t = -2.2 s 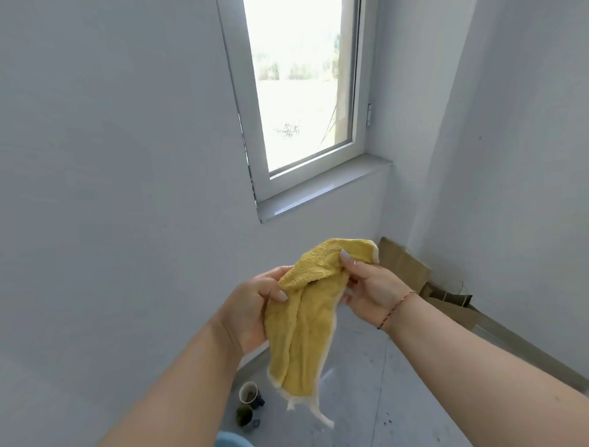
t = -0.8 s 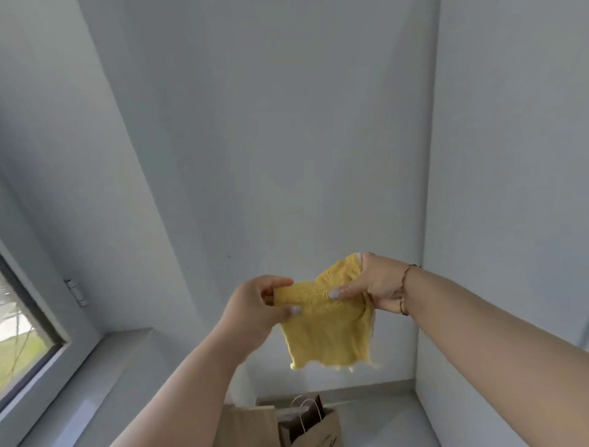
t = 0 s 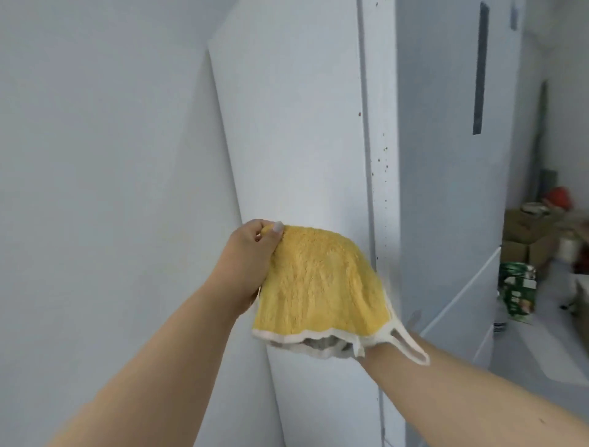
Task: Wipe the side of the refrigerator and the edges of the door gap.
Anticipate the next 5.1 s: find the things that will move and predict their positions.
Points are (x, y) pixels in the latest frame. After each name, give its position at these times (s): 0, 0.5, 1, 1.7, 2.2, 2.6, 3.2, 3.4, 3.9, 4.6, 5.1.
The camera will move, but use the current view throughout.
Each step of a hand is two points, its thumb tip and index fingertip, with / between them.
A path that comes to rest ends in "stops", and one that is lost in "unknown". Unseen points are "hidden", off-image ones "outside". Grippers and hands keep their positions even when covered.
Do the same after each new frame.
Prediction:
yellow cloth with white trim: (318, 290) (316, 213) (315, 132) outside outside (358, 56) (349, 72) outside outside (354, 131) (364, 194)

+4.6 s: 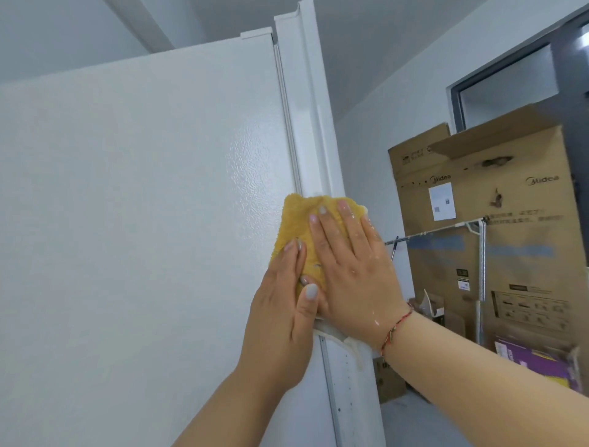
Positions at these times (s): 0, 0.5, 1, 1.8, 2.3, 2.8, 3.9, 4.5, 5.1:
yellow cloth with white trim: (311, 258) (326, 330) (326, 320) (336, 399) (344, 442) outside (346, 439) outside outside
left hand: (311, 283)/(298, 239) (339, 370)/(324, 321) (338, 349)/(306, 293) (350, 446)/(323, 381) outside/(330, 426) outside outside/(324, 433) outside outside
right hand: (304, 268)/(319, 218) (324, 349)/(330, 297) (332, 323)/(330, 275) (341, 412)/(341, 364) outside/(347, 408) outside (356, 446)/(343, 406) outside outside

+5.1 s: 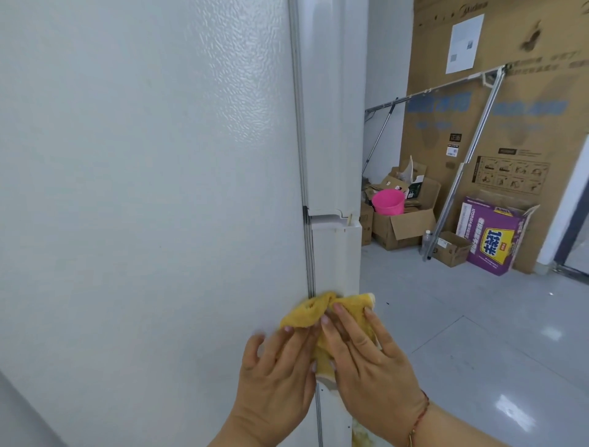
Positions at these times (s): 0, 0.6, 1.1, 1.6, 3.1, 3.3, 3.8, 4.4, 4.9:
yellow cloth with white trim: (322, 327) (322, 266) (327, 329) (327, 385) (321, 412) outside outside outside outside
left hand: (311, 352)/(313, 318) (309, 290)/(313, 254) (316, 341)/(318, 310) (319, 394)/(322, 363) (313, 410)/(290, 390) outside/(305, 406) outside outside outside
right hand: (331, 347)/(327, 307) (327, 289)/(334, 246) (331, 342)/(332, 304) (334, 390)/(331, 357) (330, 409)/(330, 372) (339, 436)/(334, 395) outside outside outside

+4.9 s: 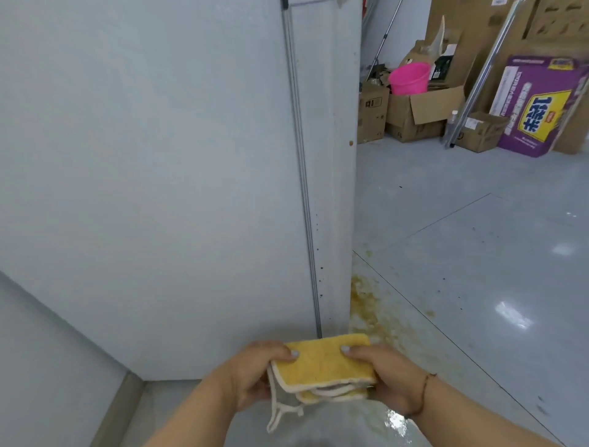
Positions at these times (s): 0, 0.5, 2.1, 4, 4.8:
yellow cloth with white trim: (322, 369) (325, 395) (320, 348) (292, 53) (303, 125)
left hand: (301, 365)/(300, 362) (311, 392)/(310, 397) (305, 347)/(312, 344) (251, 61)/(272, 32) (274, 131)/(284, 120)
right hand: (335, 355)/(334, 355) (344, 390)/(338, 392) (341, 329)/(341, 336) (337, 62)/(332, 50) (340, 144)/(333, 114)

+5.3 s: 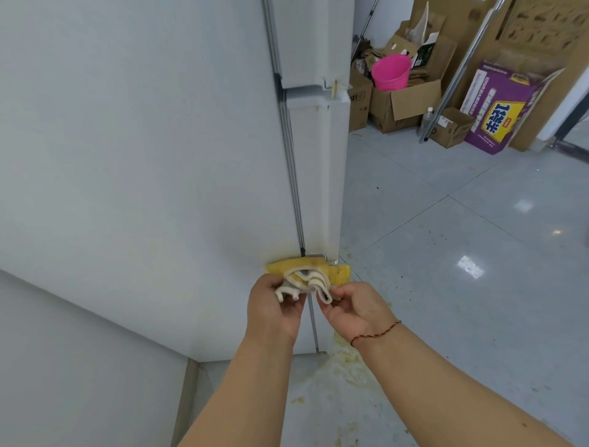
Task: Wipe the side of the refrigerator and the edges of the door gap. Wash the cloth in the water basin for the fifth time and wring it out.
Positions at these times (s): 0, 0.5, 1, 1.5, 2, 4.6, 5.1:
yellow cloth with white trim: (308, 277) (415, 232) outside outside outside outside outside
left hand: (288, 281)/(285, 277) (370, 215)/(376, 214) outside outside outside outside unknown
right hand: (325, 295)/(324, 279) (480, 228)/(450, 217) outside outside unknown

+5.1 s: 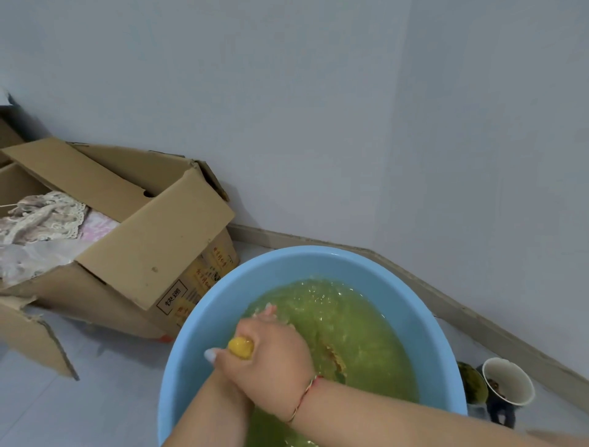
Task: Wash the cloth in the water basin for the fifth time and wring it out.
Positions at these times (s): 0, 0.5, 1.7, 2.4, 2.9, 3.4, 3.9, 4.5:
yellow cloth with white trim: (242, 347) (285, 334) (294, 309) (290, 348) (285, 311) (291, 318) (286, 308) (270, 288)
right hand: (207, 349)/(247, 354) (308, 304)/(327, 311) (272, 322)/(275, 328) (302, 353)/(296, 331) (266, 304)/(263, 334) (290, 339)/(292, 346) (272, 332)/(288, 337) (235, 300)/(247, 304)

